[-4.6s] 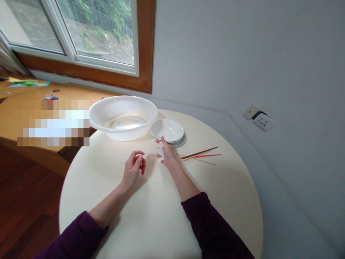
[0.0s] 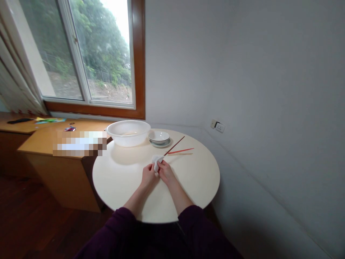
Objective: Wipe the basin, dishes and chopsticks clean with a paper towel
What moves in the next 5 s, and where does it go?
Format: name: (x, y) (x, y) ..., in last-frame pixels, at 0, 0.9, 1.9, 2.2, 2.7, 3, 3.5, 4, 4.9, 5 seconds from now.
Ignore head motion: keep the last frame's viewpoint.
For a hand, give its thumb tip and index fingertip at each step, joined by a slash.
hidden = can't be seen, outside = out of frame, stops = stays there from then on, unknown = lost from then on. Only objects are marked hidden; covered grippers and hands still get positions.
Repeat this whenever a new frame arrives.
white paper towel: (157, 163) (158, 163) (172, 161) (172, 162) (165, 163) (159, 167) (159, 167) (161, 161) (167, 162) (169, 161)
dark brown chopstick: (169, 152) (170, 155) (155, 161) (154, 161) (144, 160) (134, 160) (134, 152) (161, 154) (167, 161) (167, 161)
left hand: (157, 163)/(158, 169) (156, 163)/(157, 170) (133, 159)/(135, 165) (131, 158)/(134, 165) (144, 158)/(144, 159) (147, 158)/(149, 159) (141, 157)/(143, 156) (154, 166)/(158, 162) (157, 168)/(157, 170) (158, 168)/(158, 171)
right hand: (156, 161)/(157, 159) (158, 160)/(159, 159) (173, 156)/(174, 158) (175, 157)/(175, 159) (166, 158)/(166, 163) (158, 161)/(160, 165) (159, 161)/(160, 164) (164, 159)/(165, 159) (166, 156)/(167, 157) (168, 155)/(169, 156)

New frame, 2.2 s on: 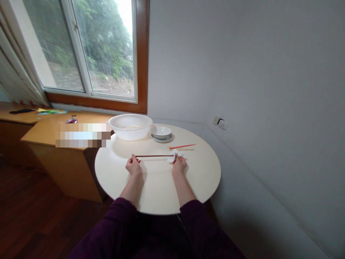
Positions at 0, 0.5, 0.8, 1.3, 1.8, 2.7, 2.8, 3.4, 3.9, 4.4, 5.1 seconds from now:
white paper towel: (174, 157) (167, 158) (161, 161) (161, 161) (163, 156) (168, 157) (170, 156) (183, 154) (178, 153) (175, 150) (172, 146)
dark brown chopstick: (155, 155) (146, 154) (135, 154) (136, 146) (162, 149) (168, 156) (169, 156) (168, 161) (158, 163) (149, 160) (151, 160)
left hand: (133, 152)/(136, 158) (145, 152)/(146, 153) (149, 152)/(150, 153) (143, 151)/(145, 150) (156, 160)/(159, 157) (159, 162)/(159, 164) (159, 162)/(159, 165) (160, 164)/(159, 167) (160, 162)/(160, 164) (149, 161)/(151, 162) (150, 160)/(151, 161)
right hand: (176, 152)/(176, 154) (168, 153)/(167, 157) (160, 156)/(161, 159) (161, 156)/(162, 158) (165, 154)/(166, 154) (168, 151)/(168, 152) (170, 150)/(171, 151) (183, 151)/(183, 152) (181, 149)/(180, 151) unknown

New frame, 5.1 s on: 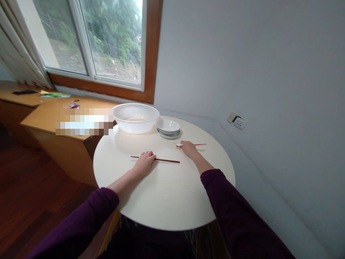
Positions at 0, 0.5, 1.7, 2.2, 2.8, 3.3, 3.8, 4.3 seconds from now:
white paper towel: (179, 145) (179, 144) (160, 158) (164, 156) (162, 158) (165, 166) (181, 162) (183, 162)
dark brown chopstick: (155, 159) (155, 159) (155, 167) stops
red chopstick: (193, 145) (192, 144) (162, 146) (162, 143) (174, 154) (179, 159) (172, 165) (162, 161)
left hand: (154, 159)/(156, 161) (154, 159)/(155, 160) (151, 157)/(151, 167) (152, 160)/(152, 169) (158, 165)/(159, 171) (161, 170)/(163, 172) (154, 162)/(152, 169) (142, 153)/(142, 157)
right hand: (182, 146)/(180, 146) (183, 143)/(180, 143) (161, 159)/(156, 154) (172, 152)/(167, 148) (167, 157)/(165, 150) (163, 152)/(168, 160) (185, 148)/(187, 157) (187, 150)/(190, 159)

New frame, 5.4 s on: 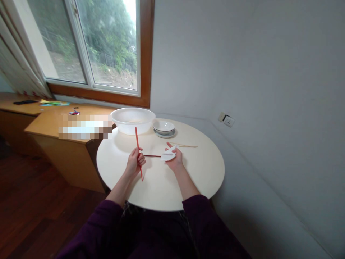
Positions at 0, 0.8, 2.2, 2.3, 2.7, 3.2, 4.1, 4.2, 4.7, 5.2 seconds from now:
white paper towel: (168, 155) (158, 157) (159, 153) (161, 155) (158, 156) (157, 156) (157, 154) (157, 153) (163, 149) (170, 146)
red chopstick: (139, 154) (146, 159) (156, 155) (154, 155) (156, 155) (156, 155) (159, 154) stops
left hand: (141, 148)/(142, 150) (153, 155)/(148, 159) (155, 158)/(154, 163) (155, 158)/(154, 163) (155, 159)/(154, 164) (153, 158)/(152, 165) (156, 159)/(152, 165) (156, 159)/(152, 165) (157, 161)/(151, 164) (155, 158)/(153, 162)
right hand: (171, 151)/(168, 143) (156, 157)/(157, 148) (162, 152)/(163, 153) (163, 151)/(162, 151) (160, 157)/(157, 152) (157, 159)/(156, 156) (155, 156)/(156, 158) (155, 156)/(157, 157) (162, 151)/(162, 151) (167, 147)/(169, 149)

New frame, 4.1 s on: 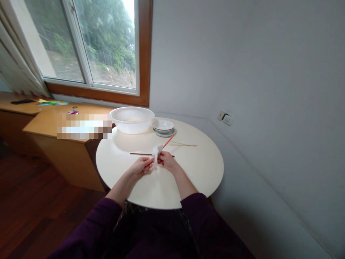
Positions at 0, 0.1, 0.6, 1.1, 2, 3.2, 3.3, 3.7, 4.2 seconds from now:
white paper towel: (157, 153) (157, 153) (162, 148) (170, 145) (181, 143) (179, 144) (178, 144) (174, 145) (176, 145)
left hand: (156, 158)/(151, 164) (156, 158)/(152, 164) (156, 160)/(151, 163) (154, 157)/(152, 161) (152, 154)/(150, 159) (138, 150)/(139, 150) (138, 150)/(139, 149) (138, 152)/(140, 150) (134, 151)/(137, 149)
right hand: (154, 155)/(156, 157) (155, 155)/(156, 156) (162, 150)/(162, 150) (167, 146)/(168, 148) (178, 142)/(180, 146) (175, 143)/(178, 147) (175, 142)/(177, 148) (174, 144)/(176, 149) (176, 145)/(176, 149)

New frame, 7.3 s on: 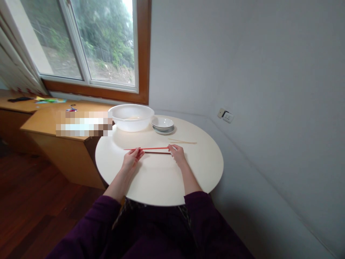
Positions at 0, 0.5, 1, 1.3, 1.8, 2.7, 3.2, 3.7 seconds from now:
left hand: (139, 149)/(140, 149) (128, 150)/(129, 147) (126, 153)/(127, 149) (127, 154)/(128, 153) (129, 152)/(128, 154) (129, 155)/(130, 155) stops
right hand: (168, 145)/(168, 148) (177, 143)/(175, 148) (173, 145)/(172, 149) (171, 145)/(171, 150) (169, 147)/(169, 150) (169, 148)/(170, 149) (174, 146)/(174, 147) unknown

